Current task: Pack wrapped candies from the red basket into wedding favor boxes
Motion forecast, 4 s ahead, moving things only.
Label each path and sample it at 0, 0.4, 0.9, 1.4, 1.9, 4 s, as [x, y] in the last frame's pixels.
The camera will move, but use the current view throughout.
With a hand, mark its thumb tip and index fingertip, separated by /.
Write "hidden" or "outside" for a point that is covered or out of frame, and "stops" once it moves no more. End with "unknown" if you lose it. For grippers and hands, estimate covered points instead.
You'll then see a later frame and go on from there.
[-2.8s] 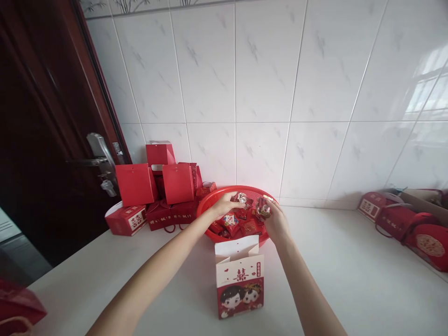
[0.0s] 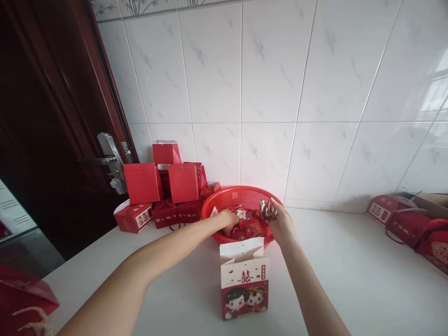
left hand: [245, 235]/[235, 225] [236, 217]/[237, 214] [231, 217]/[233, 209] [228, 246]/[230, 236] [236, 211]/[240, 205] [239, 207]/[230, 206]

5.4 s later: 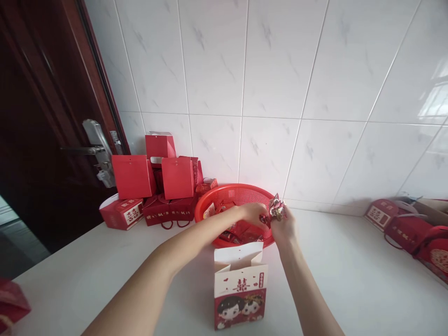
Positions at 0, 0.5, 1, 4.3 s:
right hand: [280, 202]/[279, 201] [279, 201]/[278, 200] [278, 202]/[276, 201] [271, 205]/[276, 205]

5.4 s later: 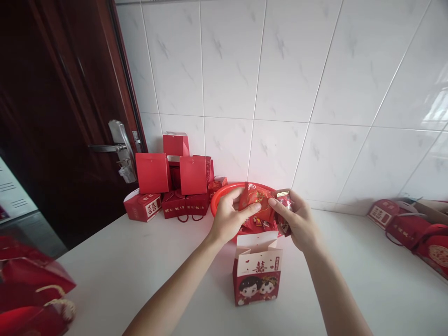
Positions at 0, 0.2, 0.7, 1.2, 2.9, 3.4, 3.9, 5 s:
wedding favor box with cartoon couple: [257, 271] [257, 271] [258, 270] [259, 276] hidden [252, 278] [266, 265] [270, 270]
handful of wrapped candies: [283, 211] [293, 219] [301, 220] [288, 228] [275, 224] [271, 218] [281, 215] [287, 242]
large red snack packet: [258, 202] [263, 208] [271, 226] [260, 244] hidden hidden hidden hidden
left hand: [263, 203]/[259, 193] [265, 218]/[261, 192] [253, 242]/[252, 255] [256, 273]/[256, 241] unknown
right hand: [271, 198]/[273, 200] [276, 209]/[279, 207] [281, 222]/[283, 220] [273, 235]/[271, 237] [265, 229]/[258, 219] [259, 224]/[257, 193] [269, 223]/[280, 210] [276, 252]/[277, 251]

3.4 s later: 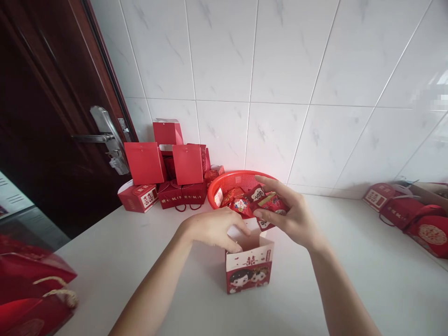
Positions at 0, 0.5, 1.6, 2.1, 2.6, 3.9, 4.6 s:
wedding favor box with cartoon couple: [249, 262] [263, 250] [267, 255] [267, 253] [266, 253] [264, 246] [264, 246]
handful of wrapped candies: [267, 205] [278, 202] [284, 228] [284, 219] [285, 219] [295, 197] [293, 197]
left hand: [238, 250]/[252, 249] [255, 249]/[265, 249] [259, 272]/[264, 245] [260, 267]/[269, 239] [266, 244]/[262, 244] [266, 196]/[263, 206] [260, 190]/[262, 201]
right hand: [255, 211]/[253, 180] [265, 210]/[277, 197] [273, 237]/[273, 237] [273, 228]/[275, 226] [279, 227]/[274, 227] [274, 202]/[277, 197] [270, 202]/[273, 195]

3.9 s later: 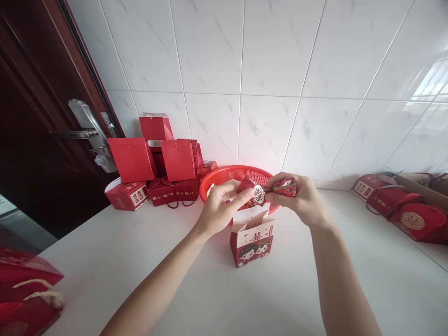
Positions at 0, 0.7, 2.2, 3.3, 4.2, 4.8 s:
handful of wrapped candies: [283, 189] [281, 190] [273, 196] [249, 206] [266, 201] [281, 196]
left hand: [255, 190]/[252, 200] [249, 184]/[252, 195] [256, 237]/[253, 212] [249, 234]/[245, 217] [249, 237]/[247, 208] [256, 253]/[271, 222]
right hand: [262, 196]/[266, 190] [258, 195]/[262, 189] [263, 184]/[263, 190] [256, 205]/[246, 212] [253, 209]/[244, 217] [283, 181]/[282, 179]

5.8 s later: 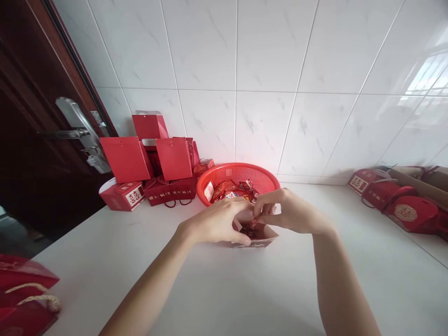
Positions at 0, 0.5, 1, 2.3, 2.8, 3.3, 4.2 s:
wedding favor box with cartoon couple: [255, 231] [251, 230] [246, 220] [246, 198] [243, 199] [245, 198] [244, 219]
left hand: [251, 243]/[257, 221] [251, 231]/[258, 206] [240, 200]/[249, 192] [235, 174]/[232, 164] [234, 174]/[236, 164] [234, 174]/[237, 163] [232, 185]/[228, 188]
right hand: [262, 218]/[255, 222] [264, 207]/[256, 211] [261, 202]/[259, 178] [255, 173]/[252, 181] [252, 173]/[248, 180] [255, 172]/[250, 179] [248, 191]/[252, 186]

